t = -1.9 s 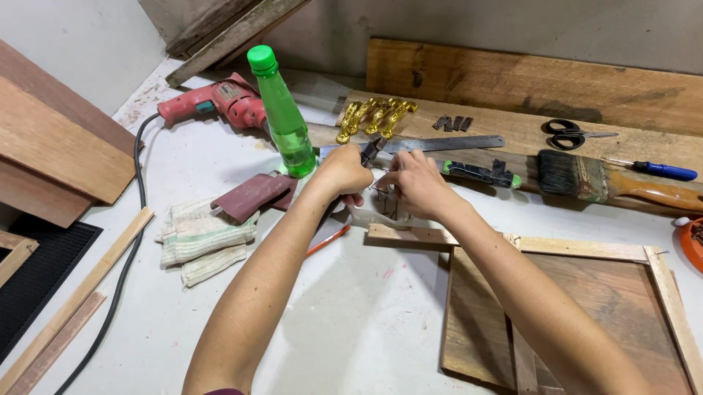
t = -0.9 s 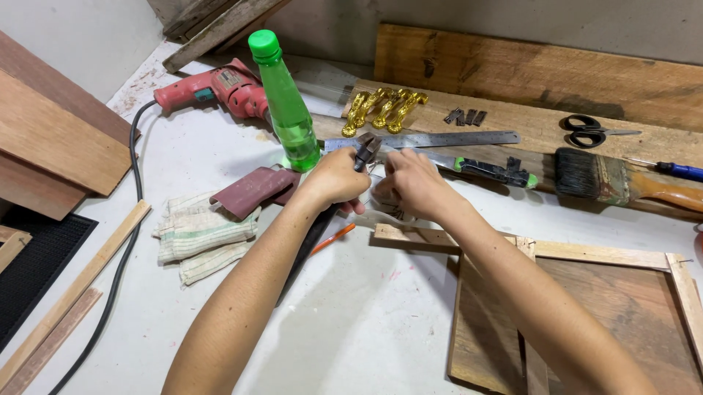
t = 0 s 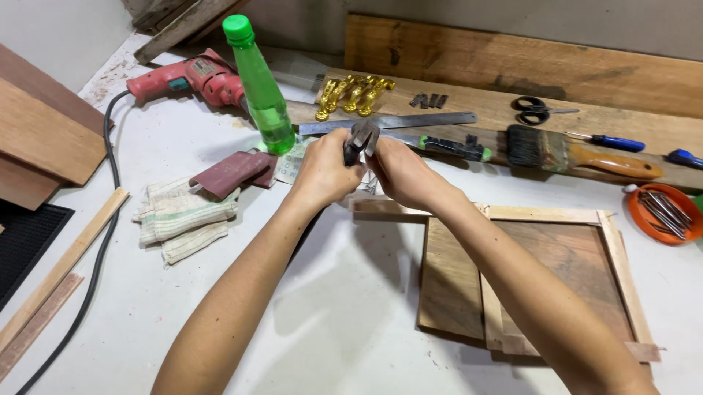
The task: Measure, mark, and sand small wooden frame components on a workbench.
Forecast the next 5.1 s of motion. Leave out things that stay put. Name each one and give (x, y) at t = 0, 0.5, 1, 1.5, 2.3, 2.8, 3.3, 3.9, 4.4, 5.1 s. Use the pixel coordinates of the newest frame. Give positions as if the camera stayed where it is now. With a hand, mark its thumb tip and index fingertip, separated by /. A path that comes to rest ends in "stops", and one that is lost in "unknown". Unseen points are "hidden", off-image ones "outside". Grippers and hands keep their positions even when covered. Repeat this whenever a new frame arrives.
claw hammer with black handle: (330, 192) (444, 261) outside outside outside outside (479, 365) (493, 353) outside (503, 391)
small nail: hidden (450, 269) outside (527, 366) (539, 371) (537, 364) hidden hidden hidden hidden
left hand: (360, 166)/(352, 150) (457, 279)/(447, 256) (496, 354)/(486, 340) (514, 352)/(503, 342) (523, 350)/(514, 339) (521, 354)/(514, 335) (518, 350)/(509, 338) (508, 354)/(506, 339) (573, 379)/(554, 348) (562, 391)/(540, 363)
right hand: (372, 164)/(368, 155) (469, 275)/(468, 260) (541, 394)/(552, 367) (533, 385)/(542, 369) (539, 390)/(547, 372) (537, 383)/(544, 367) outside/(564, 379) (544, 371)/(563, 358) (534, 363)/(563, 347) (532, 366)/(562, 348)

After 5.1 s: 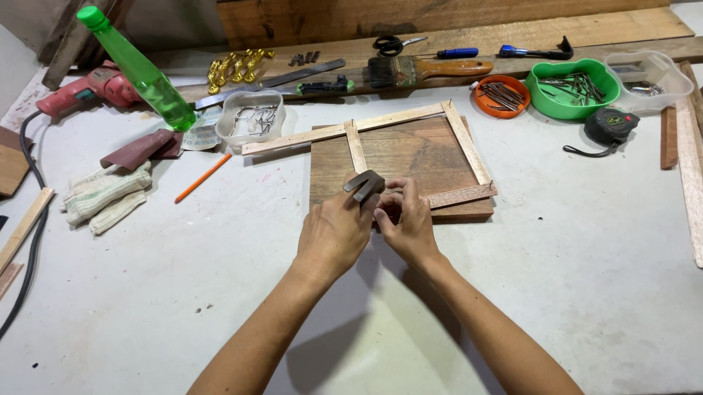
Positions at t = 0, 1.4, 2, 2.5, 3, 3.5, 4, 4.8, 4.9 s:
claw hammer with black handle: (341, 219) (338, 229) (318, 259) (318, 260) (328, 231) (329, 226) (319, 254) stops
left hand: (373, 202)/(367, 196) (372, 205)/(359, 207) (373, 210)/(363, 209) (371, 214)/(365, 204) (364, 205)/(351, 204) (365, 207)/(361, 211) stops
right hand: (378, 210)/(388, 186) (393, 211)/(395, 172) (386, 214)/(400, 169) (385, 213)/(399, 169) (384, 217)/(391, 173) (382, 216)/(380, 170) (384, 216)/(384, 209) stops

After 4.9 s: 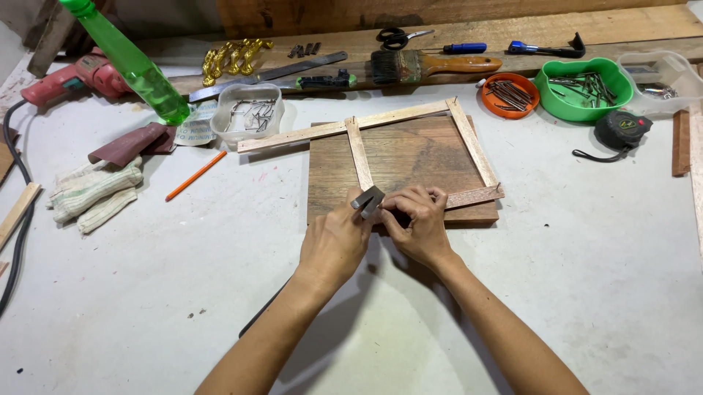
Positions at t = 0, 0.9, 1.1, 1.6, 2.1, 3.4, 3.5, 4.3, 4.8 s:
claw hammer with black handle: (314, 261) (321, 250) (314, 261) (307, 258) (174, 242) (102, 208) (119, 201) stops
wooden slat frame: (412, 153) (412, 153) (412, 153) (412, 153) (412, 153) (412, 153) (412, 153) (399, 159) (404, 155)
left hand: (371, 210)/(357, 210) (377, 204)/(359, 204) (373, 210)/(358, 212) (362, 220)/(348, 206) (219, 208)/(207, 175) (169, 155)/(159, 127) (198, 143)/(196, 116) (365, 172)/(354, 175) (361, 169)/(349, 170)
right hand: (382, 214)/(384, 211) (381, 213)/(383, 211) (383, 214)/(384, 210) (377, 214)/(380, 202) (244, 207)/(211, 168) (199, 178)/(173, 156) (223, 166)/(205, 145) (457, 156)/(463, 135) (471, 155)/(471, 130)

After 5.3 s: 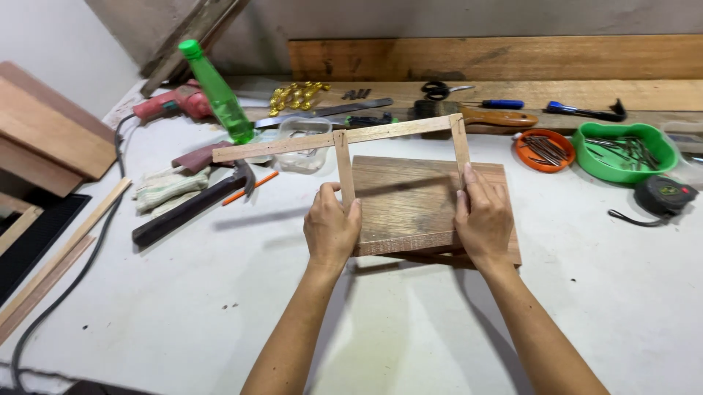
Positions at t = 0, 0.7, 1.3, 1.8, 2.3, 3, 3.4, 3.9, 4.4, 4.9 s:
wooden slat frame: (402, 181) (178, 215) outside outside outside outside outside outside outside hidden
left hand: (357, 202)/(339, 191) (125, 266)/(90, 265) outside outside outside outside outside (83, 235)/(65, 223) (244, 226)/(234, 212) (403, 243)/(399, 223)
right hand: (462, 193)/(468, 165) (242, 205)/(222, 175) (47, 216)/(5, 191) outside (2, 210)/outside (10, 212)/outside (14, 224)/outside (114, 241)/(72, 210) (260, 239)/(242, 203) (408, 256)/(408, 216)

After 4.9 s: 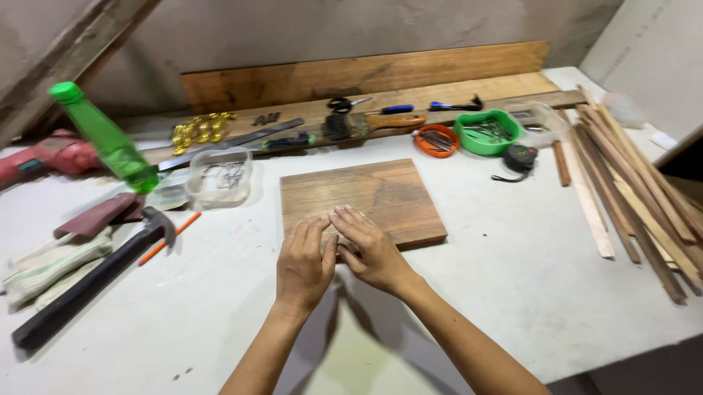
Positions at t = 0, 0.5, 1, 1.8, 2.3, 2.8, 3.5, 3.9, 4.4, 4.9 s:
short flat wooden strip: hidden hidden hidden outside outside outside outside (699, 198) outside (622, 189)
long pale wooden slat: hidden hidden hidden (687, 156) (669, 164) (648, 154) (624, 159) stops
left hand: (333, 238)/(325, 221) (512, 221)/(512, 202) (638, 214)/(648, 198) (623, 199)/(627, 197) (667, 211)/(682, 211) (660, 198)/(670, 188) (647, 204)/(675, 203) (649, 209)/(669, 199) (649, 202)/(670, 191) (601, 182)/(614, 171)
right hand: (340, 249)/(332, 214) (511, 231)/(513, 198) (644, 223)/(653, 196) (643, 235)/(640, 221) outside outside outside (698, 215)/(700, 213) outside (615, 193)/(614, 179)

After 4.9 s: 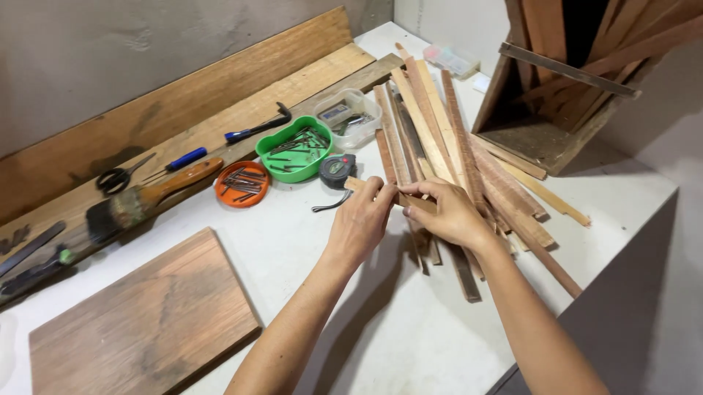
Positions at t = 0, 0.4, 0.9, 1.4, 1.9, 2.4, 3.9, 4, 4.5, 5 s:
short flat wooden strip: (412, 202) (332, 245) (191, 335) (124, 380) (130, 370) (149, 359) (149, 359) (149, 359) (149, 359) (148, 367)
maroon sandpaper piece: hidden hidden outside outside outside outside outside outside (129, 355) (111, 361)
left hand: (386, 206)/(391, 190) (305, 255)/(302, 241) (155, 369)/(143, 354) outside outside outside outside outside (148, 378)/(123, 361) (98, 384)/(99, 389)
right hand: (406, 210)/(405, 191) (324, 257)/(317, 235) (195, 353)/(180, 331) outside/(109, 384) (133, 387)/(111, 375) outside outside outside (150, 367)/(148, 352) (137, 384)/(128, 379)

